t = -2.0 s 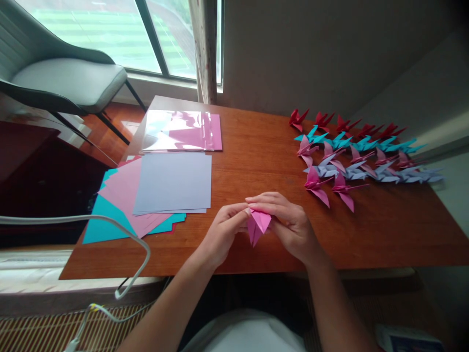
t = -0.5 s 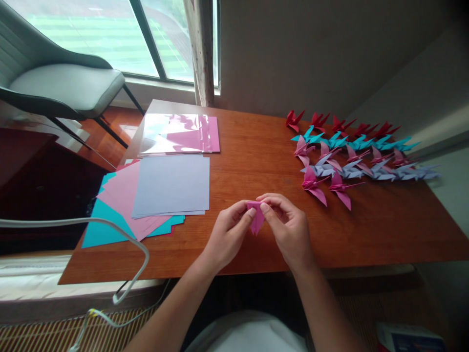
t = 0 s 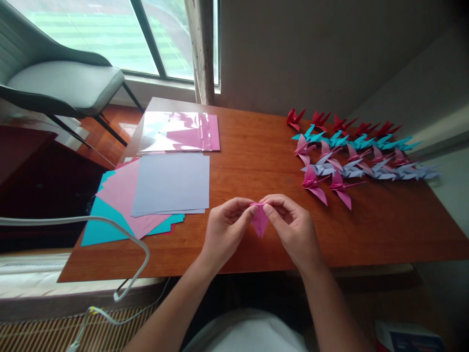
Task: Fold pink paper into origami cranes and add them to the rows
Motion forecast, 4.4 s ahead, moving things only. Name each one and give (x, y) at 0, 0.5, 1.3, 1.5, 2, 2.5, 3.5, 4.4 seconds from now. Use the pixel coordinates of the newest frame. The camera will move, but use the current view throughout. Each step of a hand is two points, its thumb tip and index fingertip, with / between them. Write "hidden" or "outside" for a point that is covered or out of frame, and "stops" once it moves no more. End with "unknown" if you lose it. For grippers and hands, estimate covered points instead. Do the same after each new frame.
pink origami crane: (259, 218) (257, 221) (257, 223) (254, 222) (261, 208) (267, 214) (255, 202) (251, 200)
left hand: (261, 208)/(259, 208) (259, 207)/(257, 211) (260, 207)/(259, 211) (258, 208)/(257, 211) (264, 210)/(263, 213) (270, 218)/(267, 219) (258, 205)/(259, 204) (257, 204)/(255, 205)
right hand: (265, 207)/(262, 208) (262, 208)/(258, 210) (262, 205)/(263, 215) (261, 208)/(261, 216) (268, 203)/(267, 205) (271, 209)/(268, 210) (265, 205)/(263, 204) (263, 215)/(251, 208)

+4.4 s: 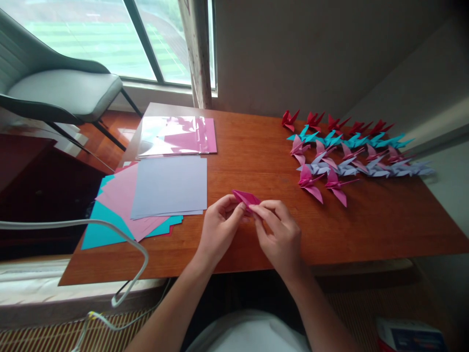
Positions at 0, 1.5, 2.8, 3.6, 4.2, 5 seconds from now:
pink origami crane: (247, 200) (267, 206) (266, 215) (267, 214) (267, 217) (262, 211)
left hand: (252, 203)/(252, 204) (261, 216)/(259, 211) (268, 223)/(266, 224) (261, 218)/(265, 219) (267, 224)/(267, 227) (269, 221)/(262, 224)
right hand: (259, 214)/(248, 208) (267, 215)/(262, 213) (267, 208)/(265, 209) (270, 210)/(268, 213) (271, 206)/(268, 212) (264, 202)/(262, 206)

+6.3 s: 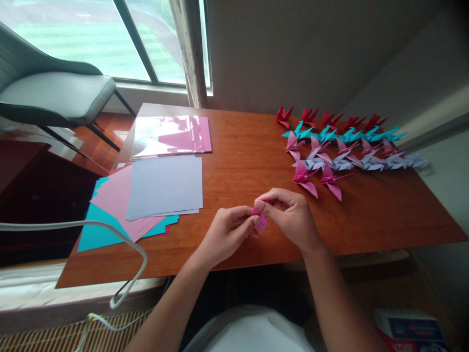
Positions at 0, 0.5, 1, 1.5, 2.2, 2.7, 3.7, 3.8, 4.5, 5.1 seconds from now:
pink origami crane: (260, 216) (253, 203) (250, 201) (250, 198) (255, 208) (258, 215) (258, 207) (257, 203) (263, 216) (262, 222)
left hand: (261, 220)/(262, 228) (256, 209)/(256, 215) (252, 205)/(249, 214) (251, 206)/(249, 211) (251, 205)/(251, 225) (253, 208)/(259, 219) (252, 210)/(254, 207) (250, 207)/(249, 200) (258, 217)/(257, 227) (245, 227)/(239, 239)
right hand: (255, 204)/(256, 208) (259, 198)/(252, 197) (250, 209)/(252, 212) (255, 201)/(255, 196) (265, 210)/(265, 212) (268, 215)/(263, 215) (268, 214)/(259, 207) (269, 208)/(264, 199) (273, 208)/(271, 217) (288, 204)/(283, 229)

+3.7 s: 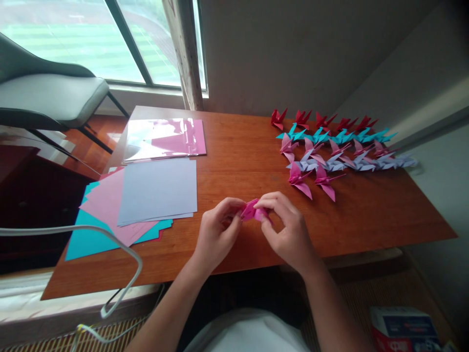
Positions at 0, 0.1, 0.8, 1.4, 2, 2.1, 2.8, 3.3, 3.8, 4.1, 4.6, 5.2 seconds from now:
pink origami crane: (253, 210) (251, 206) (258, 219) (256, 226) (262, 224) (263, 225) (261, 242) (259, 234) (272, 266) (276, 267) (268, 253) (262, 247)
left hand: (247, 213)/(248, 210) (244, 210)/(244, 203) (252, 220)/(252, 230) (238, 231)/(233, 244) (261, 228)/(261, 233) (261, 228)/(261, 234) (256, 245)/(254, 250) (244, 245)/(243, 248) (260, 277)/(265, 271) (269, 278)/(273, 282) (265, 262)/(256, 263) (257, 250)/(246, 255)
right hand: (263, 217)/(253, 210) (263, 211)/(258, 202) (267, 211)/(266, 220) (282, 207)/(278, 232) (268, 224)/(267, 227) (270, 224)/(268, 230) (276, 233)/(271, 240) (286, 224)/(278, 238) (282, 259)/(280, 259) (287, 256)/(280, 263) (279, 254)/(285, 256) (276, 248)/(281, 251)

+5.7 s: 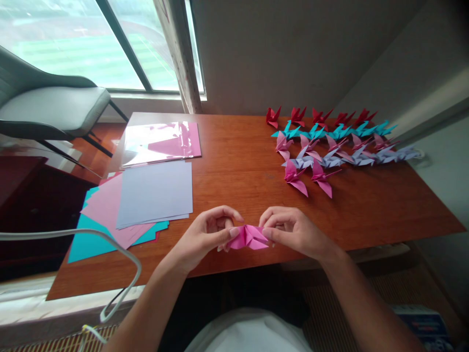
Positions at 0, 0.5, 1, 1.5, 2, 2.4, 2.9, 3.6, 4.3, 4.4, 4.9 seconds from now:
pink origami crane: (248, 238) (250, 234) (250, 235) (251, 237) (254, 235) (250, 227) (249, 227) (246, 210) (246, 210) (248, 210) (252, 213)
left hand: (243, 230)/(241, 224) (237, 225)/(235, 221) (248, 236)/(242, 245) (245, 238)/(242, 246) (238, 237)/(237, 246) (238, 228)/(231, 241) (242, 224)/(238, 234) (225, 216)/(227, 207) (240, 207)/(242, 209) (242, 207)/(244, 209) (247, 210)/(251, 213)
right hand: (261, 233)/(267, 242) (266, 225)/(272, 242) (258, 228)/(260, 240) (260, 231)/(266, 245) (266, 225)/(269, 240) (265, 218)/(272, 238) (264, 219)/(273, 236) (256, 213)/(255, 226) (250, 223)/(255, 235) (257, 217)/(261, 235) (265, 203)/(262, 204)

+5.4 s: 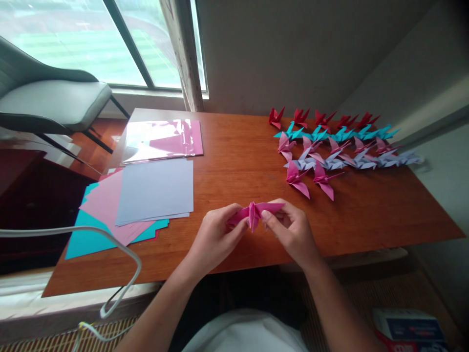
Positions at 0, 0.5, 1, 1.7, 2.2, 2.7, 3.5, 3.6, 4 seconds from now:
pink origami crane: (254, 213) (254, 222) (253, 230) (254, 218) (257, 235) (260, 228) (259, 231) (258, 234) (259, 236)
left hand: (251, 219)/(249, 226) (250, 226)/(241, 236) (251, 232)/(241, 241) (251, 219)/(251, 230) (250, 234)/(238, 247) (247, 231)/(242, 242) (246, 234)/(240, 250) (243, 236)/(241, 254) (239, 241)/(242, 259)
right hand: (262, 211)/(259, 214) (259, 222)/(258, 225) (255, 228)/(257, 236) (267, 215)/(266, 219) (270, 230)/(272, 241) (275, 220)/(275, 233) (281, 222)/(286, 235) (283, 222)/(288, 235) (286, 222)/(289, 237)

